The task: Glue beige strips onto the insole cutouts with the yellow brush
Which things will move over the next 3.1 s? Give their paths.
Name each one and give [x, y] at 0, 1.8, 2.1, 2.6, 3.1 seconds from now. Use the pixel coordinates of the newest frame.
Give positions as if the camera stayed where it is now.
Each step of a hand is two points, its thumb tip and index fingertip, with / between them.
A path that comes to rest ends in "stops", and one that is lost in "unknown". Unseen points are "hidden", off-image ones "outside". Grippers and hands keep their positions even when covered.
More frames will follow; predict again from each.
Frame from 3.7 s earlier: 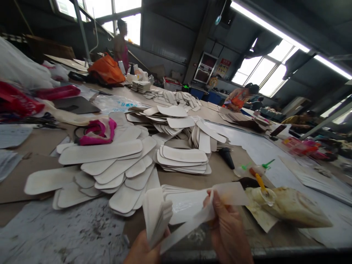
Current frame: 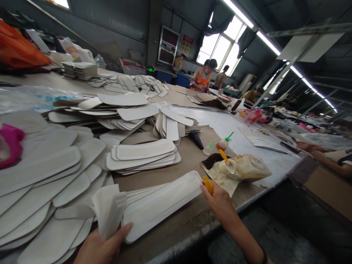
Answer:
bundle of beige strips: [109, 210] outside [63, 230] [94, 222] [95, 224]
single beige strip: [163, 206] [33, 192] stops
white insole cutout: [163, 206] [33, 192] stops
yellow glue brush: [208, 186] [178, 190] [173, 194] [172, 202] [203, 189]
left hand: [131, 220]/[118, 242] outside [94, 233]/[96, 238] [118, 226]/[114, 240] [117, 226]/[108, 254]
right hand: [203, 185]/[201, 186] [160, 184]/[164, 189] [179, 180]/[169, 184] [168, 197]/[169, 199] [199, 185]/[199, 186]

